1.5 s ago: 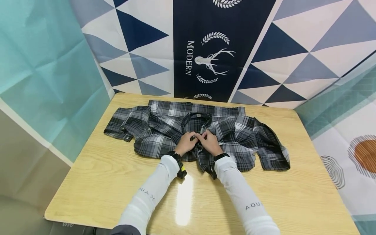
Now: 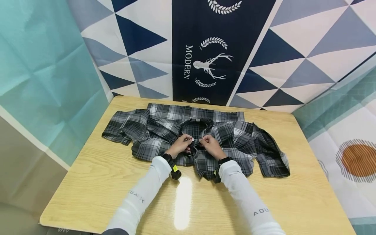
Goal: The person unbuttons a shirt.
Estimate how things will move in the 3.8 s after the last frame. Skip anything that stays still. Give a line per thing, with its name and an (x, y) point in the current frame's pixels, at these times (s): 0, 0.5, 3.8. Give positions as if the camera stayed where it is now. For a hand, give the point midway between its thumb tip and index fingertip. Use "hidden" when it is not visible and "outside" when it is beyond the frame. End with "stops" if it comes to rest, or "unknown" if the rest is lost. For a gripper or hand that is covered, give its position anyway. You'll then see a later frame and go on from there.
left hand: (198, 139) (183, 119) (145, 145)
right hand: (208, 140) (217, 125) (254, 164)

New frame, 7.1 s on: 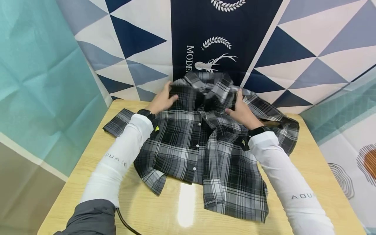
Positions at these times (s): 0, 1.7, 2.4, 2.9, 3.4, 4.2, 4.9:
black and gray plaid shirt: (203, 144) (206, 148) (199, 145) (198, 146) (200, 150) stops
right hand: (239, 101) (208, 197) (201, 165) (206, 147) (212, 169) (211, 177) (249, 138)

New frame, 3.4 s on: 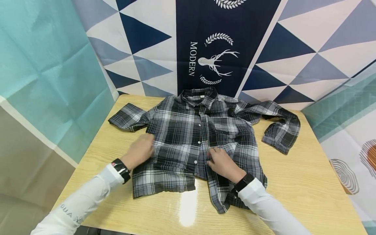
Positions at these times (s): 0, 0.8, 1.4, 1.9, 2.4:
left hand: (166, 147) (176, 162) (163, 117) (164, 119) (160, 118)
right hand: (213, 160) (212, 168) (249, 133) (250, 123) (256, 129)

